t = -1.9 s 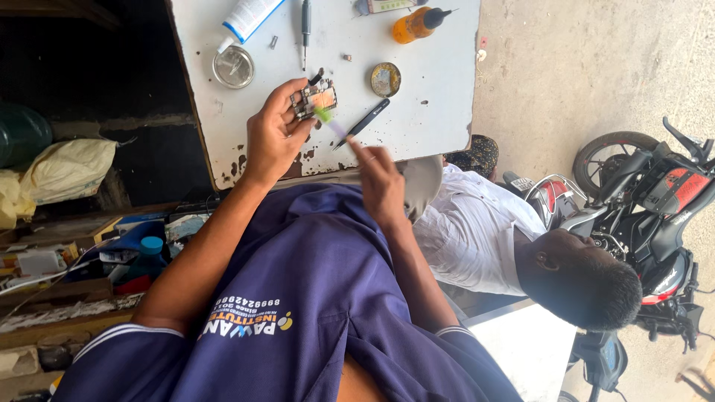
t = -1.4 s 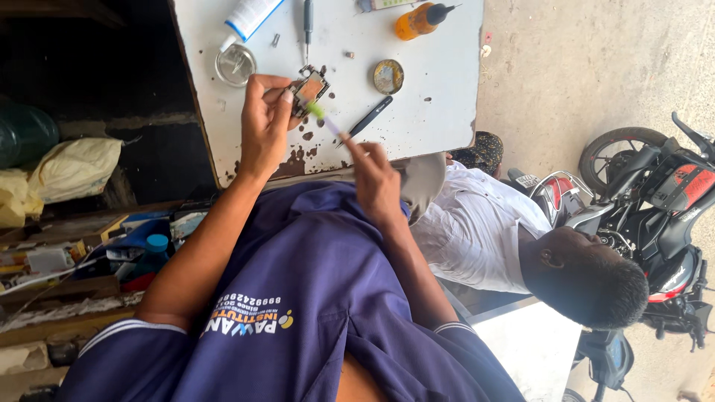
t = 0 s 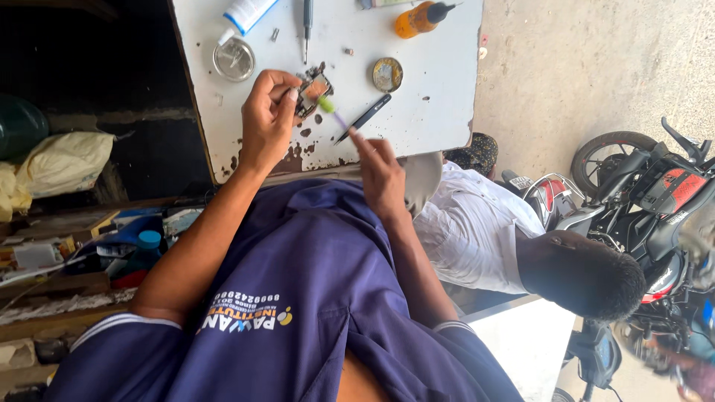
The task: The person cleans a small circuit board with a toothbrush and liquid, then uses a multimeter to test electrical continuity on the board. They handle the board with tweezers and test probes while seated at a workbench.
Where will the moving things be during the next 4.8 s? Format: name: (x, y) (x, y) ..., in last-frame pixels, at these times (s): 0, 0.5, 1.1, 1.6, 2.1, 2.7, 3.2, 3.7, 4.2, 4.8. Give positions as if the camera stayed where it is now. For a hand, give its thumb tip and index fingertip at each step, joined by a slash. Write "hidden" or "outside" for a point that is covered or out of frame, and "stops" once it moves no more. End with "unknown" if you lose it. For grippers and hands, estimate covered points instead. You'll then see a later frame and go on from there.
green and purple toothbrush: (347, 127) (350, 130) (336, 147) (340, 143) (353, 134) (369, 115) (365, 122) (361, 127) (355, 136) (353, 135)
right hand: (360, 160)/(349, 135) (362, 162)/(351, 138) (360, 164)/(348, 143) (362, 164)/(351, 140) (369, 160)/(356, 137) (376, 149)/(365, 126) (379, 150)/(367, 127) (378, 153)/(364, 132) stops

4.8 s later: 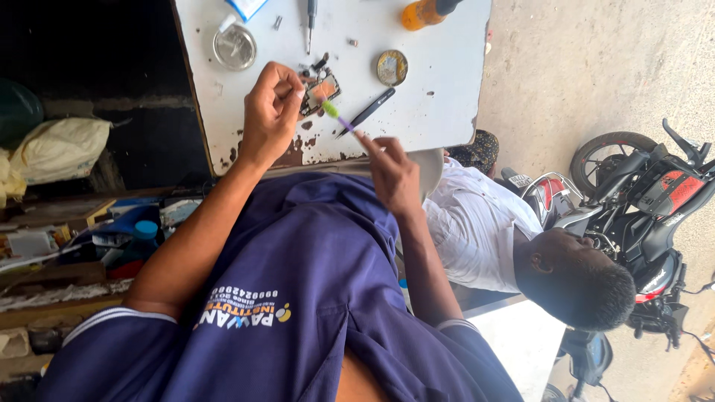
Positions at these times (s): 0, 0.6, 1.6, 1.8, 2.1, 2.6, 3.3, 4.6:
green and purple toothbrush: (354, 132) (389, 112) (347, 114) (343, 136) (342, 117) (344, 121) (335, 113) (345, 131)
left hand: (303, 89)/(297, 88) (301, 91)/(297, 90) (311, 102)/(314, 72) (309, 101)/(310, 74) stops
right hand: (377, 152)/(365, 129) (396, 144)/(388, 119) (356, 151)/(353, 120) (352, 171)/(350, 140) (347, 155)/(348, 122) (350, 160)/(351, 126) (343, 154)/(341, 120) (349, 167)/(350, 134)

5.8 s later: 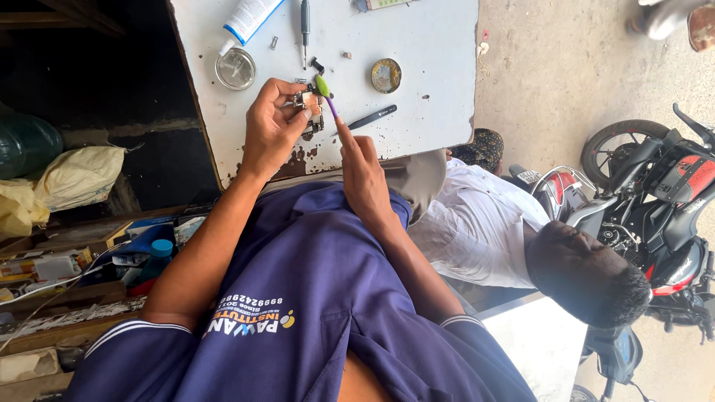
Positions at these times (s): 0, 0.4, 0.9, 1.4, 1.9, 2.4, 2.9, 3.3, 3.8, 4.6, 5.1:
green and purple toothbrush: (335, 115) (337, 126) (337, 123) (344, 114) (337, 120) (334, 121) (337, 133) (335, 117) (336, 128) (335, 116) (335, 121)
left hand: (307, 109)/(302, 91) (308, 111)/(303, 92) (308, 112)/(287, 82) stops

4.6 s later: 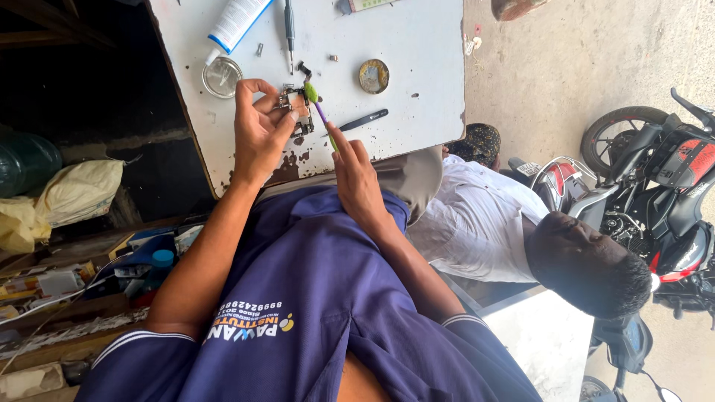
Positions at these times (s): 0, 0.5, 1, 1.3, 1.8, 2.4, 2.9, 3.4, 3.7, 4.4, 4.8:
green and purple toothbrush: (325, 121) (326, 126) (325, 134) (320, 120) (319, 133) (326, 161) (324, 143) (324, 131) (331, 150) (322, 118) (323, 129)
right hand: (335, 160)/(332, 127) (334, 162)/(332, 128) (334, 170)/(331, 136) (330, 161)/(328, 126) (331, 170)/(332, 132) (341, 194)/(337, 158) (337, 177)/(334, 142) (337, 171)/(335, 137) (341, 183)/(337, 150) (333, 158)/(331, 123) (339, 159)/(335, 124)

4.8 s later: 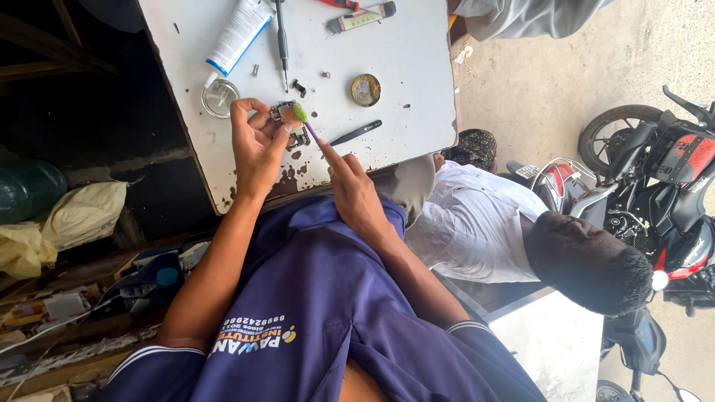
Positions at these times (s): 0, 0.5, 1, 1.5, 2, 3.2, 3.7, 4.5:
small circuit board with copper shield: (288, 121) (290, 121) (290, 121) (290, 121) (292, 131) (284, 134) (275, 140) (260, 195)
green and purple toothbrush: (317, 138) (314, 143) (324, 127) (350, 97) (341, 103) stops
left hand: (289, 124)/(266, 108) (290, 123)/(266, 107) (290, 125)/(266, 107) (289, 126)/(267, 101) (291, 135)/(283, 110) (276, 143)/(262, 118) (263, 135)/(274, 123) (213, 142)/(210, 138)
right hand: (333, 167)/(328, 133) (335, 169)/(327, 138) (333, 165)/(324, 133) (358, 129)/(357, 101) (306, 151)/(313, 133) (298, 156)/(299, 143) (333, 159)/(329, 152) (379, 145)/(387, 133)

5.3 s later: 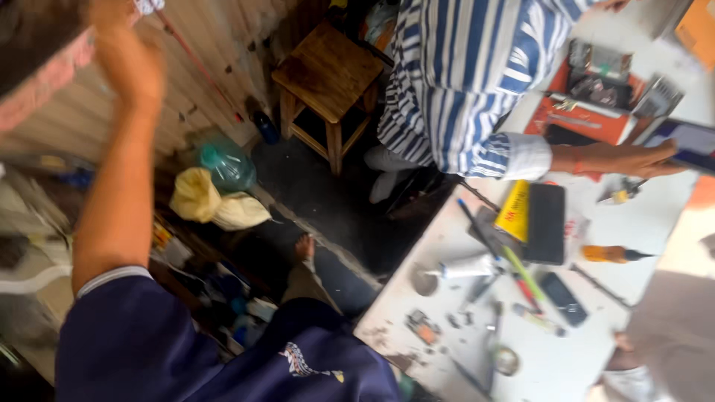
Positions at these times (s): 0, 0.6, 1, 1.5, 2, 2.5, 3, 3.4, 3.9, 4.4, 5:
blue digital multimeter: hidden hidden hidden hidden hidden (278, 258) (349, 311) (375, 308) (387, 314) (352, 222) (273, 138)
red and black test probe leads: hidden hidden hidden hidden hidden (289, 326) (338, 346) (363, 343) (365, 326) (367, 312) (359, 326)
right hand: (505, 347)/(521, 351) (458, 342)/(470, 344) (454, 390)/(466, 395) (455, 395)/(467, 400) (377, 332)/(390, 313) (279, 352)/(286, 309) (328, 344)/(351, 301) (350, 335)/(376, 309) (359, 331)/(395, 302) (362, 372)/(374, 358) outside

